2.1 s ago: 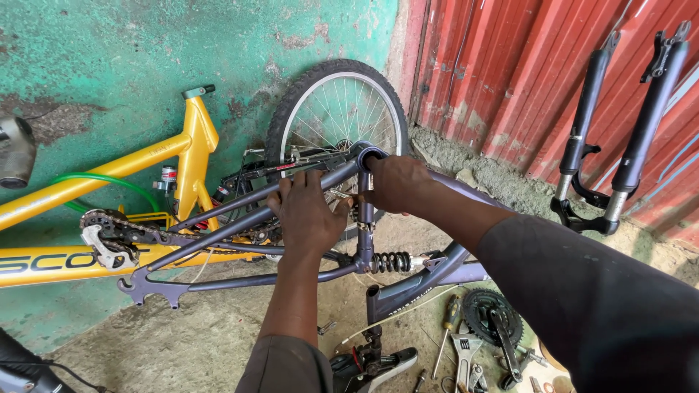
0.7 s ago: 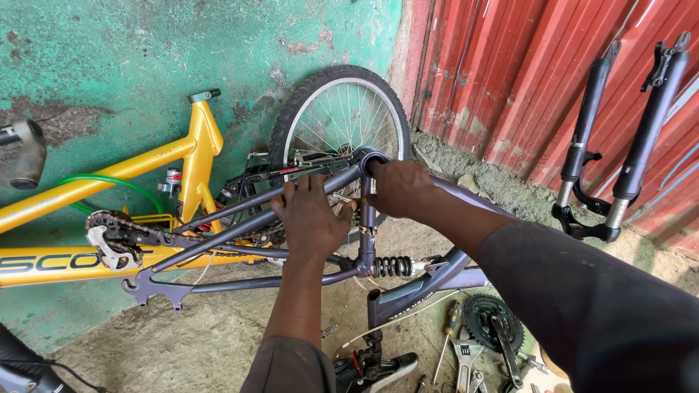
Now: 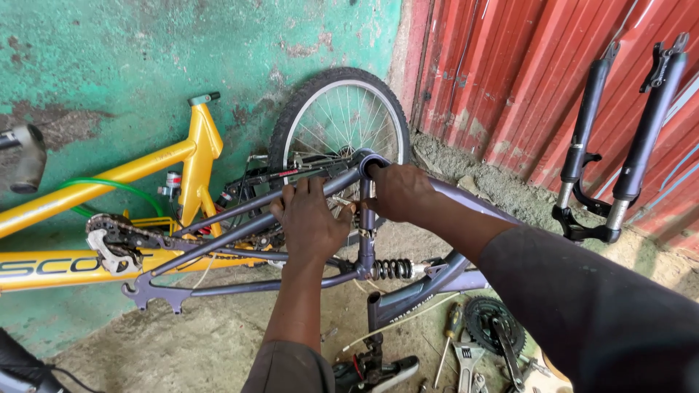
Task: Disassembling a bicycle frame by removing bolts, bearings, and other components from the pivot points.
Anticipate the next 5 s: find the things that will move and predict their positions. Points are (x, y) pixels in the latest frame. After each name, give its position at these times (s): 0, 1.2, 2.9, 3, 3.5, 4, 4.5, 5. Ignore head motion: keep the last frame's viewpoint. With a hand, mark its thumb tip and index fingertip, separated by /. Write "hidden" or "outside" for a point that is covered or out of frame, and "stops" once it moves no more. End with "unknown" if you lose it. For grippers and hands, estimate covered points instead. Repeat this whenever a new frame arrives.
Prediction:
left hand: (349, 200)/(323, 184) (335, 211)/(325, 185) (348, 221)/(359, 170) (344, 223)/(360, 174) (369, 223)/(367, 168) (369, 227)/(370, 173) (367, 222)/(369, 172) (362, 220)/(369, 173)
right hand: (369, 202)/(377, 176) (361, 182)/(374, 167) outside/(460, 308) (463, 374)/(469, 280) (402, 259)/(404, 208) (388, 252)/(385, 211) (389, 255)/(385, 214) (390, 259)/(387, 217)

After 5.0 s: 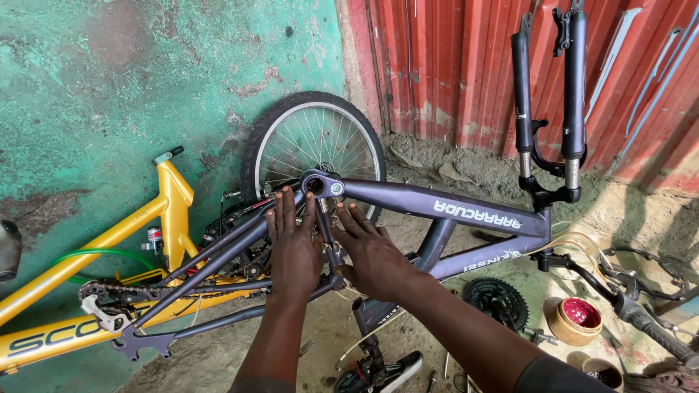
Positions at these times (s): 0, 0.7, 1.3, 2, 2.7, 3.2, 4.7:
left hand: (317, 238)/(310, 192) (315, 237)/(308, 192) (317, 237)/(308, 192) (319, 238)/(308, 190) (319, 243)/(310, 192) (318, 246)/(309, 195) (354, 269)/(335, 217)
right hand: (342, 270)/(333, 230) (339, 271)/(335, 232) (339, 275)/(336, 234) (331, 275)/(324, 234) (329, 268)/(324, 229) (348, 272)/(343, 233) (507, 311)/(494, 282)

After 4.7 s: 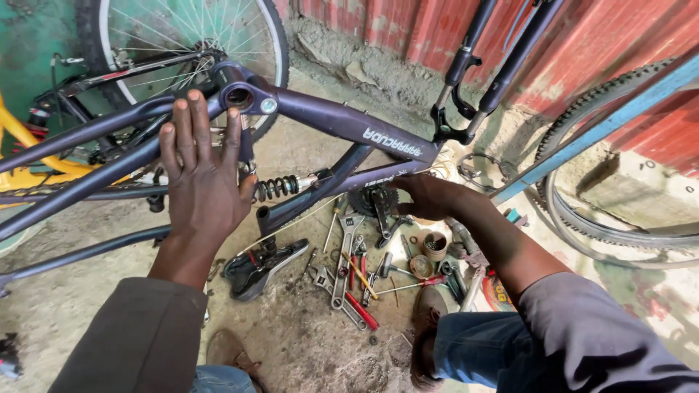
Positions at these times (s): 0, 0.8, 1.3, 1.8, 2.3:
small brown cup of ball bearings: hidden (433, 236) (391, 203) (291, 284) (313, 267)
left hand: (255, 171)/(230, 108) (250, 183)/(251, 159) (321, 201)/(288, 221) (253, 260)/(315, 250) (284, 256)/(310, 242)
right hand: (398, 211)/(390, 186) (430, 240)/(444, 224) (387, 214)/(403, 186) (316, 303)/(340, 208) (313, 301)/(338, 205)

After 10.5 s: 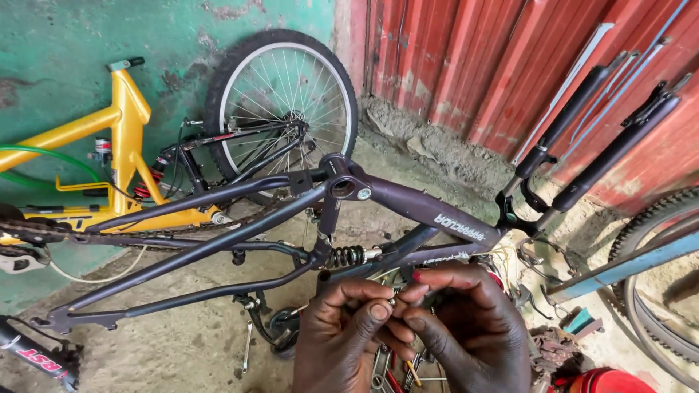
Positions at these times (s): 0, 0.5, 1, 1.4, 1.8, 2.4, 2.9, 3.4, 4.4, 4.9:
small steel ball bearing: (392, 301) (386, 299) (389, 299) (390, 298) (388, 297) (402, 279) (421, 269) hidden hidden hidden
left hand: (384, 308)/(383, 295) (375, 303)/(378, 294) (377, 305)/(385, 300) (380, 307)/(384, 301) (378, 304)/(381, 302) (355, 293)/(374, 300) (293, 272)/(307, 293) (287, 203)/(261, 190) (233, 159)/(230, 134) (235, 162)/(232, 135)
right hand: (412, 320)/(422, 278) (405, 310)/(410, 279) (400, 307)/(406, 270) (400, 307)/(404, 278) (392, 310)/(394, 301) (417, 288)/(405, 280) (429, 290)/(425, 273) (408, 263)/(408, 263) (295, 174)/(286, 147) (270, 144)/(279, 121)

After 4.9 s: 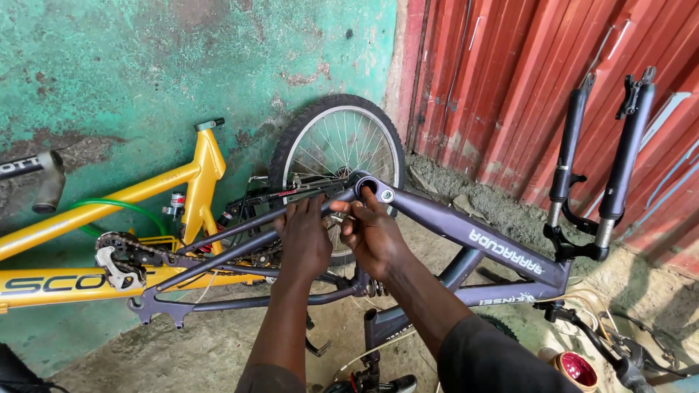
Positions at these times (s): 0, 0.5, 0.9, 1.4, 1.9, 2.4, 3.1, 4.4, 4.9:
left hand: (324, 221)/(323, 198) (320, 222)/(324, 198) (324, 219)/(325, 197) (324, 224)/(326, 200) (324, 235)/(329, 204) (331, 242)/(332, 207) (320, 234)/(316, 202) (325, 229)/(322, 201) (330, 233)/(323, 200)
right hand: (360, 206)/(365, 187) (355, 193)/(366, 193) (354, 189)/(364, 191) (360, 199)/(369, 191) (389, 252)/(391, 218) (423, 254)/(408, 223) (473, 263)/(445, 230) (378, 220)/(374, 198) (354, 195)/(363, 192)

